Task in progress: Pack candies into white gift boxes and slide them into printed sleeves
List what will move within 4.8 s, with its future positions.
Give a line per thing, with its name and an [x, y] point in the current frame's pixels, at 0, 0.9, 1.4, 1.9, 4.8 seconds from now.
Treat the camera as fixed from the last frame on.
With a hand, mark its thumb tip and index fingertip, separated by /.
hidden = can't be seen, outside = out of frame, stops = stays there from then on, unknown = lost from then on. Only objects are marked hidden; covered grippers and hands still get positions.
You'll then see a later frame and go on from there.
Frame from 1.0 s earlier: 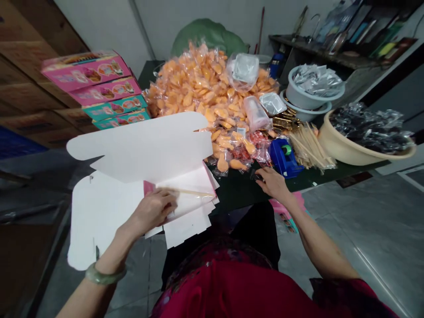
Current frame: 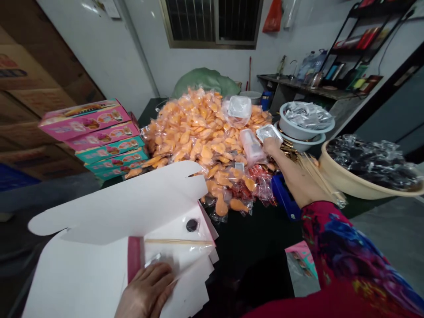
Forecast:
small silver sachet: [161, 260] [159, 257] [158, 255] hidden [150, 264]
wrapped foil tray: [268, 137] [270, 133] [230, 176] [187, 234] [189, 232]
left hand: [171, 278]/[177, 281] [172, 275]/[181, 275] [180, 282]/[180, 271] [180, 244]/[174, 222] [119, 280]/[122, 270]

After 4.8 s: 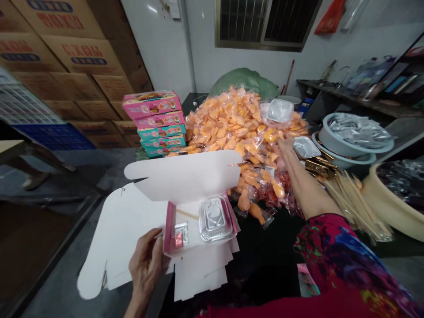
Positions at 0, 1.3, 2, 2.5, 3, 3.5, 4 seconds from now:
wrapped orange drumstick candies: hidden [187, 249] [170, 236] [144, 239] [166, 237] [191, 218] [182, 233]
gold foil packet: hidden hidden hidden [210, 205] [185, 208] stops
left hand: [159, 240]/[159, 232] [184, 239]/[183, 230] [165, 229]/[159, 226] [131, 240]/[134, 233] [153, 235]/[156, 228] [170, 233]/[177, 226] [184, 244]/[183, 246]
right hand: [275, 137]/[276, 134] [179, 268]/[179, 232] [301, 162]/[309, 166] [225, 209]/[219, 204] [185, 209]/[179, 211] [200, 196]/[200, 193] [220, 200]/[216, 200]

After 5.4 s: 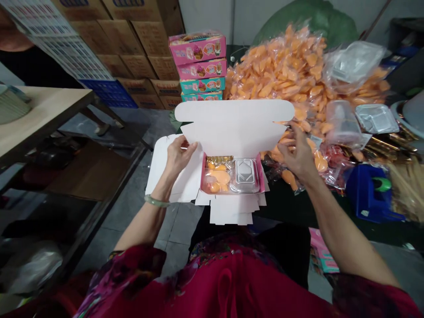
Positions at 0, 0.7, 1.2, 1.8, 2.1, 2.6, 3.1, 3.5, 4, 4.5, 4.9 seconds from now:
pink printed gift box with white interior: [232, 171] [236, 183] [237, 169] [237, 168] [236, 168] [236, 167] [236, 168] [239, 167] [239, 168] [240, 169] [243, 168]
left hand: [194, 143]/[189, 143] [215, 202]/[206, 171] [196, 155]/[203, 166] [201, 156]/[201, 170] [201, 155]/[201, 170] [202, 154]/[202, 168] [186, 156]/[195, 148] [197, 154]/[206, 152] [205, 160]/[205, 163] [225, 178]/[237, 158] [225, 175]/[244, 166]

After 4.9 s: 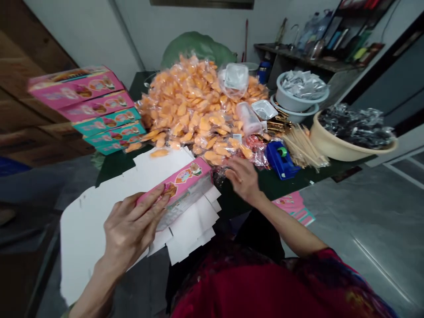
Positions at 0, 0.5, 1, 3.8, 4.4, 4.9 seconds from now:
pink printed gift box with white interior: [178, 190] [181, 193] [180, 190] [171, 194] [151, 204] [156, 202]
left hand: [161, 207]/[169, 191] [166, 206]/[173, 192] [166, 206]/[173, 192] [168, 205]/[161, 199] [158, 214]/[146, 208] [155, 216]/[156, 204]
right hand: [230, 170]/[225, 165] [287, 165]/[292, 167] [297, 170]/[302, 175] unknown

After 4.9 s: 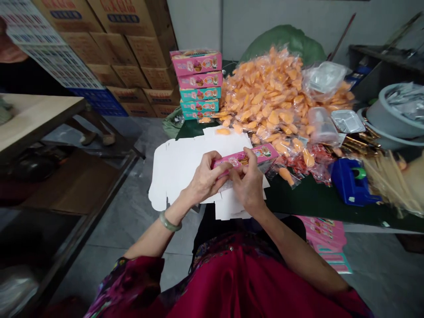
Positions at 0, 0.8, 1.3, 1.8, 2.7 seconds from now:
pink printed gift box with white interior: [244, 162] [248, 160] [250, 161] [198, 2] [201, 44]
left hand: [226, 175]/[231, 166] [230, 173]/[234, 163] [229, 173]/[231, 156] [182, 35]/outside [240, 219]/[237, 193]
right hand: [229, 166]/[240, 149] [230, 179]/[241, 158] [264, 176]/[262, 162] [268, 193]/[264, 186] [249, 178]/[252, 176]

